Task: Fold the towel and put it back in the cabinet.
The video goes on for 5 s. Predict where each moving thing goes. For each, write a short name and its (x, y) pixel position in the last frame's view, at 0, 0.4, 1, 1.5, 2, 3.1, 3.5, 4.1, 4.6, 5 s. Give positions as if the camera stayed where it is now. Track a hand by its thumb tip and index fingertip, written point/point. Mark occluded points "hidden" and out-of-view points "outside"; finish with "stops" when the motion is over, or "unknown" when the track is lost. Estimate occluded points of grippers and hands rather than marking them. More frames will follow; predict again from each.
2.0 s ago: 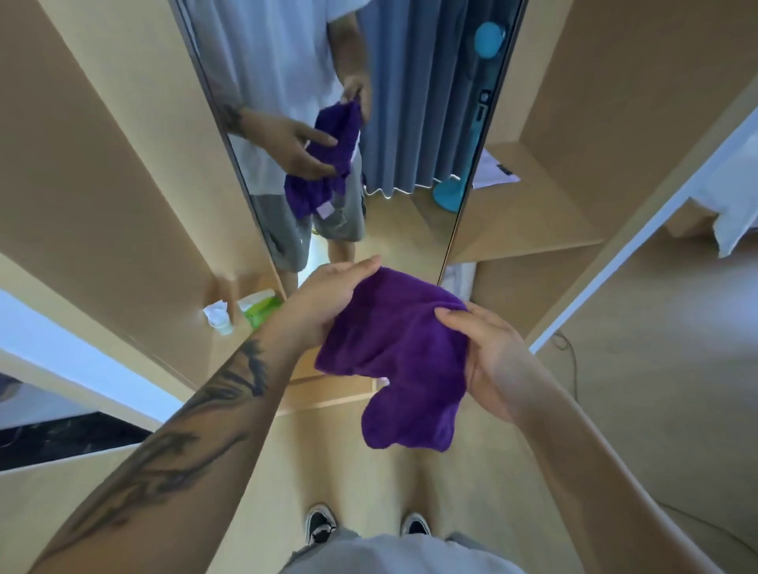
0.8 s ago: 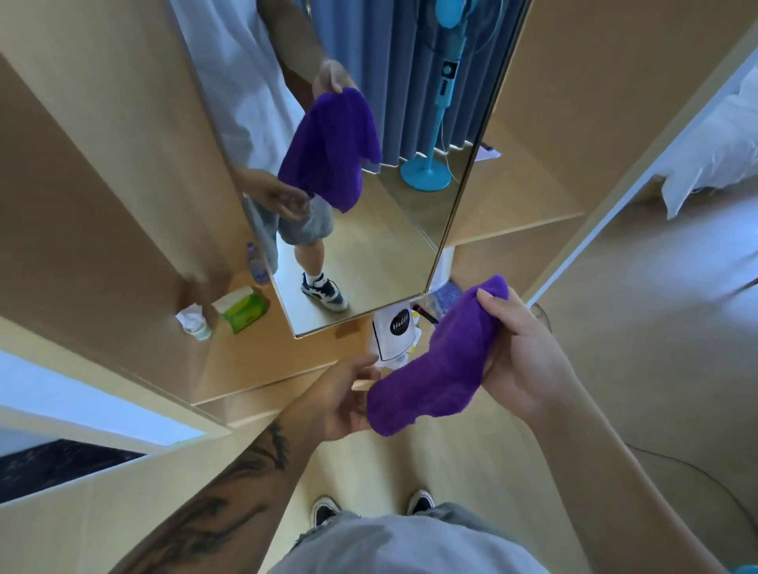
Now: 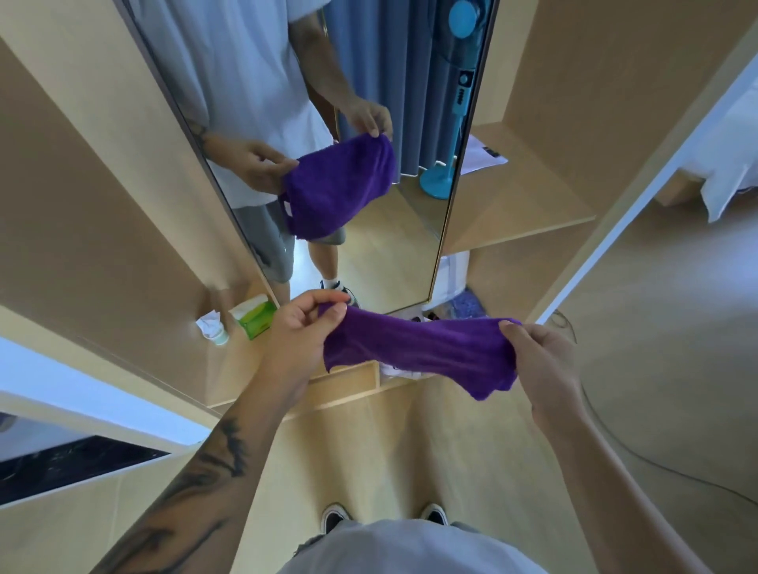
purple towel: (420, 348) (418, 343) (418, 328) (404, 326) (409, 353) (380, 328) (366, 328) (376, 295) (404, 349) (374, 353)
left hand: (341, 308)/(348, 301) (316, 290)/(322, 281) (306, 300)/(310, 285) (295, 305)/(293, 297) (322, 304)/(314, 301) (376, 300)/(385, 285) (313, 298)/(322, 279) (303, 253)/(299, 244) (367, 321)/(358, 278) (342, 338)/(325, 280)
right hand: (505, 325)/(501, 346) (524, 327)/(529, 321) (545, 311)/(550, 294) (541, 313)/(535, 307) (503, 319)/(505, 327) (431, 325)/(428, 291) (417, 328)/(426, 311) (438, 248)/(435, 245) (432, 291)/(447, 250) (406, 339)/(396, 316)

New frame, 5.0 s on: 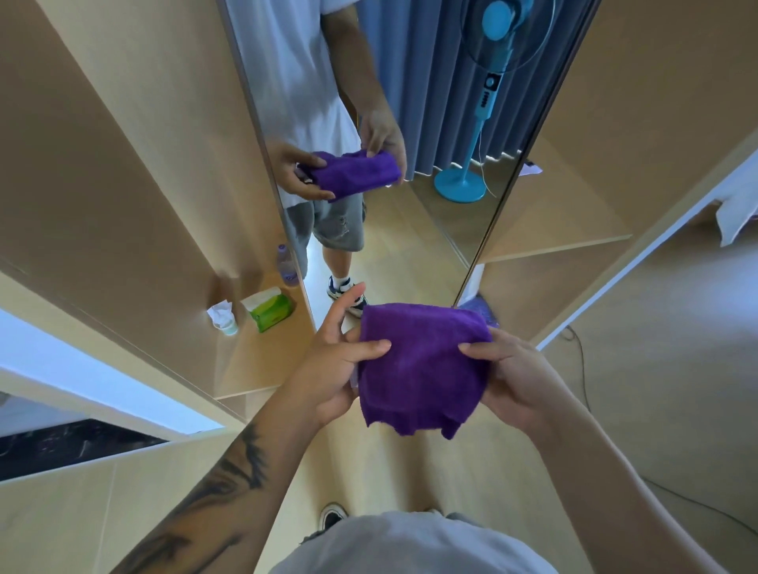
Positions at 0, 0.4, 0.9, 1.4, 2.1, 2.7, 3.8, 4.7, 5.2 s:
purple towel: (423, 367) (384, 383) (348, 356) (347, 357) (359, 361) (296, 380) (275, 365) stops
left hand: (392, 350)/(375, 287) (353, 363)/(333, 303) (298, 347)/(295, 299) (301, 327)/(301, 301) (309, 360)/(317, 348) (254, 398)/(248, 361) (253, 372)/(250, 351) (263, 374)/(260, 352) (235, 367)/(234, 343)
right hand: (456, 354)/(443, 328) (405, 367)/(408, 331) (385, 366)/(384, 342) (391, 349)/(400, 347) (394, 368)/(399, 327) (320, 369)/(315, 337) (282, 369)/(284, 348) (287, 366)/(289, 345) (252, 368)/(263, 341)

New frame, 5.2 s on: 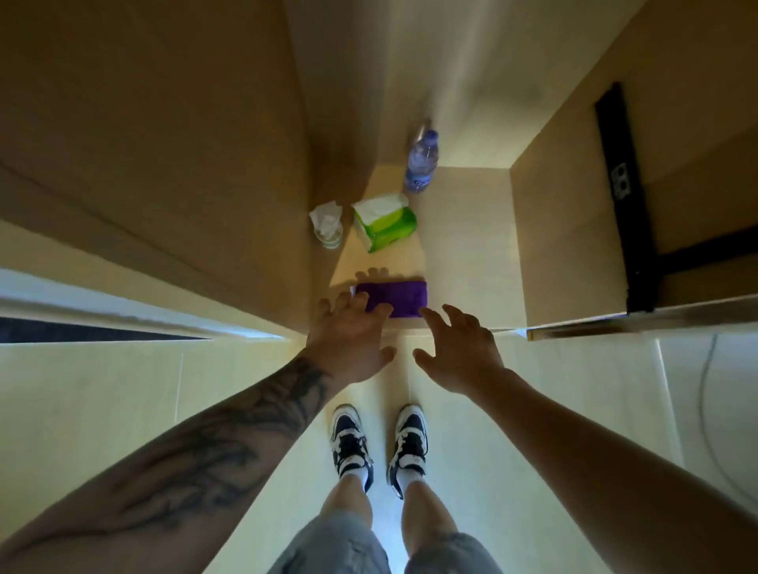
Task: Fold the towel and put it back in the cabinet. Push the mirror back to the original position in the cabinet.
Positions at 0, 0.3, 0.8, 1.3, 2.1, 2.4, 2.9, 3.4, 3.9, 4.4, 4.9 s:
left hand: (397, 350)/(388, 303) (407, 395)/(400, 337) (671, 465)/(641, 381) unknown
right hand: (414, 349)/(424, 305) (430, 394)/(441, 332) (625, 460)/(627, 379) outside unknown

